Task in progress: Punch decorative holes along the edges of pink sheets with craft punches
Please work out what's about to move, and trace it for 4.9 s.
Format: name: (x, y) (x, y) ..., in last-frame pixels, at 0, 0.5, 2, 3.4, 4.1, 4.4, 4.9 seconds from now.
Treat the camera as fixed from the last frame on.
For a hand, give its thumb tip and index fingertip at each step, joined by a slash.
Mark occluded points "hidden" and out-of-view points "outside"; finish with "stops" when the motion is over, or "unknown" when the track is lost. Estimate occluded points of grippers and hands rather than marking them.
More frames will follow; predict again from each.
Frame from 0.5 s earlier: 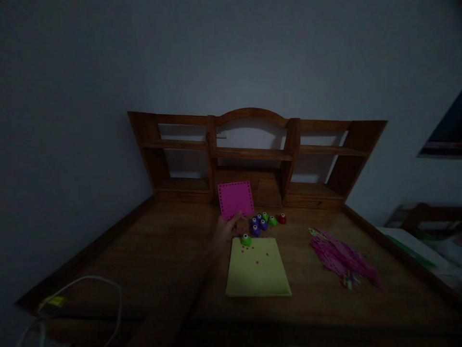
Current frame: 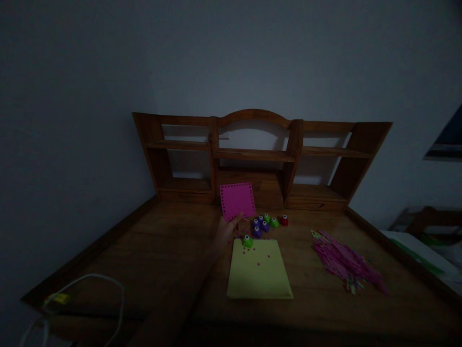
pink sheet with punched edges: (238, 200) (238, 201) (211, 197) (246, 204) (246, 204) (244, 203) (209, 199)
left hand: (243, 214)/(244, 220) (243, 215)/(245, 219) (223, 205)/(227, 211) unknown

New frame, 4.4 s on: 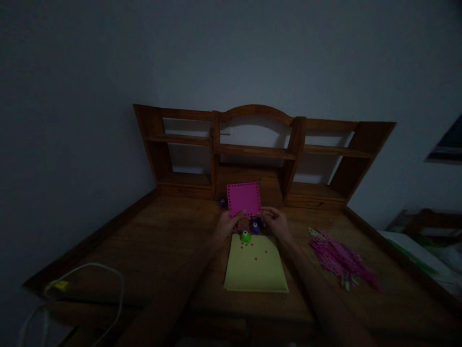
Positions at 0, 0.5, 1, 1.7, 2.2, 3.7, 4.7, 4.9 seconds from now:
pink sheet with punched edges: (244, 199) (209, 193) (231, 194) (217, 190) (218, 191) (239, 199) (243, 204) (244, 206)
purple craft punch: (235, 211) (235, 211) (235, 211) (235, 211) (235, 211) (261, 217) (255, 220) (256, 221)
left hand: (244, 211)/(243, 216) (220, 199)/(222, 207) (239, 207)/(241, 210) (224, 197)/(228, 206) (220, 196)/(227, 205) (243, 210)/(241, 215) (247, 214)/(243, 212) (248, 215)/(244, 212)

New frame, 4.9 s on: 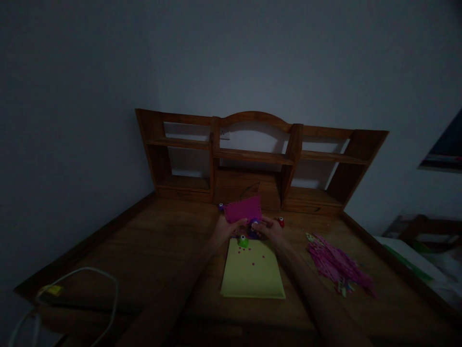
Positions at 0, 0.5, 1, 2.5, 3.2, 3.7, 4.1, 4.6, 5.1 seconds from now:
pink sheet with punched edges: (243, 210) (243, 207) (243, 208) (244, 209) (241, 206) (236, 200) (233, 198) (236, 201) (240, 198)
purple craft punch: (254, 226) (253, 225) (253, 225) (256, 222) (251, 224) (251, 222) (258, 219) (266, 214) (268, 213)
left hand: (246, 220)/(242, 216) (248, 223)/(246, 220) (249, 225)/(246, 224) (241, 214)/(242, 216) (247, 221)/(244, 224) (240, 214)/(237, 218) (238, 213)/(233, 219) (241, 214)/(235, 221) (247, 220)/(248, 218)
right hand: (253, 226)/(253, 221) (257, 221)/(255, 223) (256, 222)/(254, 226) (258, 218)/(256, 222) (256, 221)/(252, 223) (252, 228)/(251, 220) (262, 217)/(260, 216) (271, 210)/(266, 213) (274, 210)/(269, 212)

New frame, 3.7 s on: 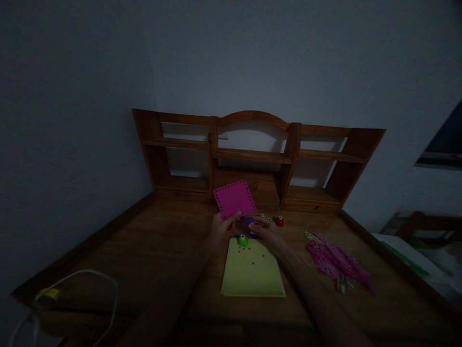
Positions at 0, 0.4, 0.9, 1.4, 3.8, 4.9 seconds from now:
purple craft punch: (250, 222) (257, 218) (265, 213) (266, 213) (251, 223) (251, 224)
left hand: (240, 214)/(236, 218) (237, 213)/(232, 219) (240, 214)/(234, 221) (246, 220)/(247, 217) unknown
right hand: (251, 227)/(250, 219) (261, 216)/(259, 215) (270, 209)/(265, 212) (273, 209)/(268, 211) (249, 228)/(250, 221) (254, 220)/(251, 223)

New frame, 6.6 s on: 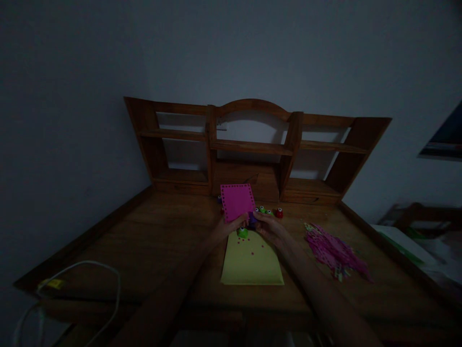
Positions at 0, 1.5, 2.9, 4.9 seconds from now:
pink sheet with punched edges: hidden (240, 200) (232, 192) hidden
purple craft punch: (252, 219) (253, 217) (263, 213) (258, 215)
right hand: (254, 215)/(252, 215) (254, 212)/(253, 214) (264, 204)/(259, 212) (253, 221)/(251, 201)

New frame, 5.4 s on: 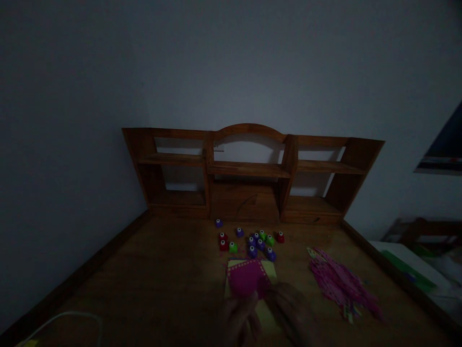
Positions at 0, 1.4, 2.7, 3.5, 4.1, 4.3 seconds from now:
left hand: (254, 291)/(256, 326) (246, 300)/(246, 306) (248, 324)/(263, 304) (247, 341)/(265, 304) outside/(255, 313) outside/(247, 317)
right hand: (274, 306)/(260, 296) (268, 292)/(262, 292) (269, 311)/(256, 294) (281, 313)/(269, 288) (282, 312)/(271, 289) (283, 312)/(271, 291)

